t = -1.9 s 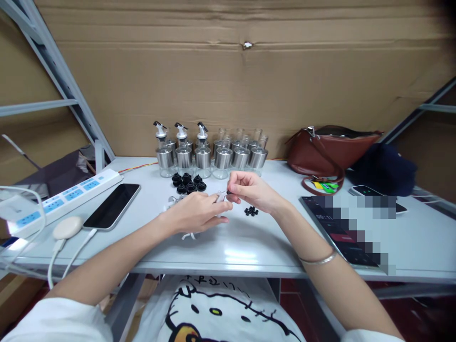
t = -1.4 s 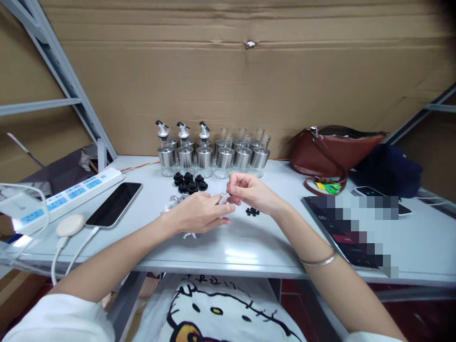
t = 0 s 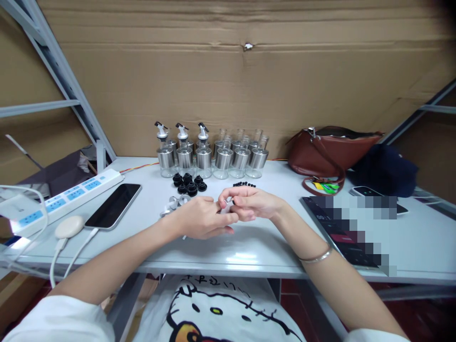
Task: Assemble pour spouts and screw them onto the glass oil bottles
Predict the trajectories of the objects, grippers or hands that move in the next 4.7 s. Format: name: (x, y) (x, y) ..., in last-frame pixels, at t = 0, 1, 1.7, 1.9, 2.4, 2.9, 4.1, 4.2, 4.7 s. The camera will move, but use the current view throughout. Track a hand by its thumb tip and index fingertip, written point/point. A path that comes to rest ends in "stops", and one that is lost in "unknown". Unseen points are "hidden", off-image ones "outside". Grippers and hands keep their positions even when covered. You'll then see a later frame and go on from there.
silver pour spout body: (227, 205) (228, 202) (232, 177) (231, 177) (232, 177) (232, 169) stops
left hand: (231, 229)/(234, 218) (225, 214)/(225, 198) (190, 181)/(191, 185) (189, 181)/(190, 185) (189, 185)/(189, 187) (186, 182)/(188, 185) (194, 188)/(193, 187) (193, 187)/(193, 185) (202, 185)/(200, 185)
right hand: (234, 200)/(224, 207) (229, 186)/(230, 193) (235, 168)/(238, 175) (235, 169)/(237, 175) (235, 168)/(238, 174) (237, 164)/(236, 169) (239, 162)/(240, 168) stops

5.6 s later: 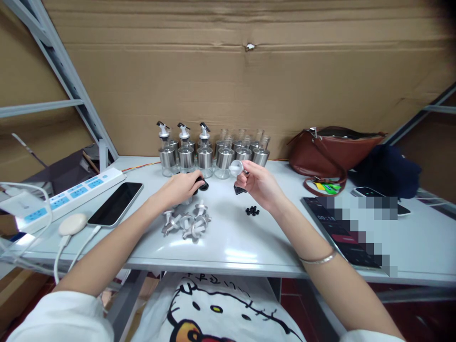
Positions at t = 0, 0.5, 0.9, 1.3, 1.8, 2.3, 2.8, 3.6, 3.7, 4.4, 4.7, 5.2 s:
silver pour spout body: (237, 168) (231, 178) (225, 180) (225, 179) (225, 181) (223, 186) (222, 187) (217, 186) (218, 185) hidden hidden hidden
black round stopper: (199, 180) (213, 178) (214, 178) (214, 179) (216, 182) (216, 186) (216, 187) (212, 187) (214, 187) (219, 187) (218, 190) (218, 192)
left hand: (202, 181)/(201, 181) (213, 177)/(212, 176) (215, 183)/(215, 177) (214, 184)/(216, 176) (216, 187)/(218, 180) (218, 190)/(221, 185) (216, 191)/(221, 186) (218, 191)/(212, 187) (218, 191)/(215, 185) (218, 187)/(214, 186) (219, 190)/(209, 184) (219, 195)/(211, 189)
right hand: (240, 162)/(241, 168) (235, 178)/(234, 177) (229, 179)/(232, 180) (230, 177)/(232, 178) (230, 181)/(229, 181) (228, 186)/(230, 186) (224, 184)/(229, 187) (216, 187)/(218, 184) (217, 189)/(217, 183) (221, 191)/(214, 183) (222, 197)/(215, 186) (220, 199)/(213, 190)

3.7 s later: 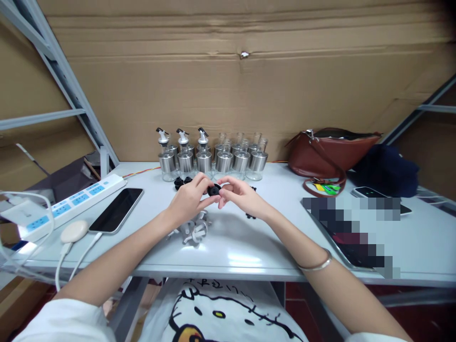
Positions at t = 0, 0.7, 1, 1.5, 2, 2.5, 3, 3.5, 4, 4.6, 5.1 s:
silver pour spout body: (217, 189) hidden hidden hidden hidden (218, 199) (219, 199) (219, 182) (218, 182) (218, 184) (220, 188)
black round stopper: (213, 191) (218, 191) (217, 194) (217, 196) (218, 197) (217, 202) (217, 201) (218, 186) (218, 191) (218, 194) (218, 198)
left hand: (217, 195)/(214, 189) (217, 191)/(214, 191) (218, 194)/(208, 188) (218, 199)/(211, 193) (218, 205)/(219, 182) (214, 211)/(216, 204) (214, 211)/(217, 204) (216, 193)/(215, 182) (219, 196)/(221, 184) (217, 195)/(224, 190) (220, 198)/(225, 191)
right hand: (216, 193)/(216, 187) (220, 195)/(213, 188) (221, 201)/(214, 190) (219, 203)/(213, 194) (219, 206)/(216, 196) (223, 209)/(219, 201) (222, 210)/(221, 203) (218, 192)/(217, 184) (220, 197)/(224, 187) (250, 176)/(245, 176) (259, 191)/(256, 190)

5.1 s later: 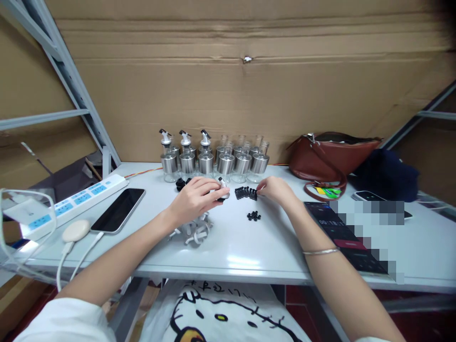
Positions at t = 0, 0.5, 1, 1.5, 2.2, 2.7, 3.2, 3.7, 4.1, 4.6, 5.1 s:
black spout lever: (256, 194) (248, 180) (232, 189) (232, 187) (228, 183) (226, 179) (221, 177) (219, 175) (219, 175) (218, 175) (225, 178)
right hand: (260, 193)/(257, 192) (252, 178)/(254, 178) (229, 187)/(235, 185) (231, 182)/(230, 183) (228, 185)/(229, 181) (227, 186)/(235, 185) (224, 194)/(228, 183) (220, 195)/(227, 183) (220, 196)/(226, 183) (220, 195)/(228, 191) (229, 186)/(221, 190)

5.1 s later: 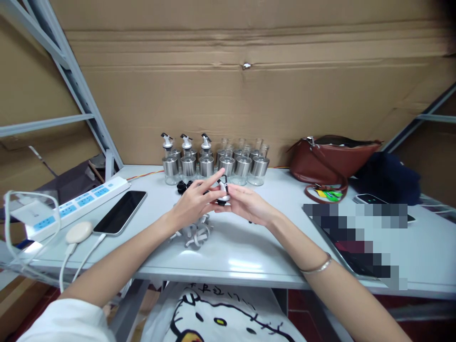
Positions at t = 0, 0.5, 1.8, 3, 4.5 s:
silver pour spout body: (223, 193) (245, 170) (279, 151) (245, 182) (247, 197)
black round stopper: (222, 202) (242, 179) (279, 160) (246, 194) (245, 210)
black spout lever: (225, 181) (246, 160) (282, 140) (245, 168) (251, 183)
glass oil bottle with steel sleeve: (226, 166) (226, 166) (239, 207) (238, 227) (225, 231)
left hand: (219, 201)/(226, 197) (224, 176)/(223, 154) (248, 200)/(256, 189) (248, 210)/(242, 189) (245, 217)/(243, 205)
right hand: (228, 189)/(220, 193) (246, 166)/(239, 171) (278, 158)/(280, 149) (250, 194)/(252, 181) unknown

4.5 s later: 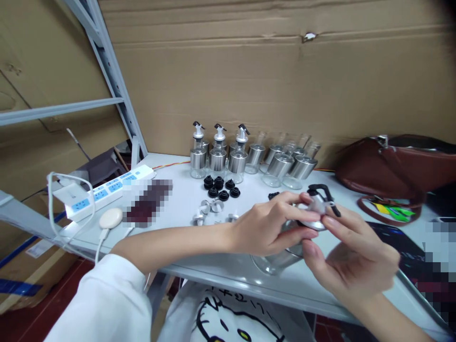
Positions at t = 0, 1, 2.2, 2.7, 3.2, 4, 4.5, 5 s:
silver pour spout body: (316, 211) (320, 214) (319, 215) (316, 217) (309, 217) (304, 216) (321, 158) (278, 138)
black spout lever: (325, 193) (331, 195) (331, 199) (329, 198) (325, 205) (321, 204) (337, 141) (281, 127)
glass oil bottle with steel sleeve: (284, 251) (278, 255) (275, 257) (289, 252) (285, 250) (288, 254) (304, 208) (265, 169)
left hand: (312, 236)/(310, 221) (320, 249)/(319, 231) (310, 241)/(315, 229) (316, 220)/(336, 183) (309, 208)/(338, 201) (316, 241)/(339, 192) (324, 183)/(340, 123) (279, 146)/(288, 131)

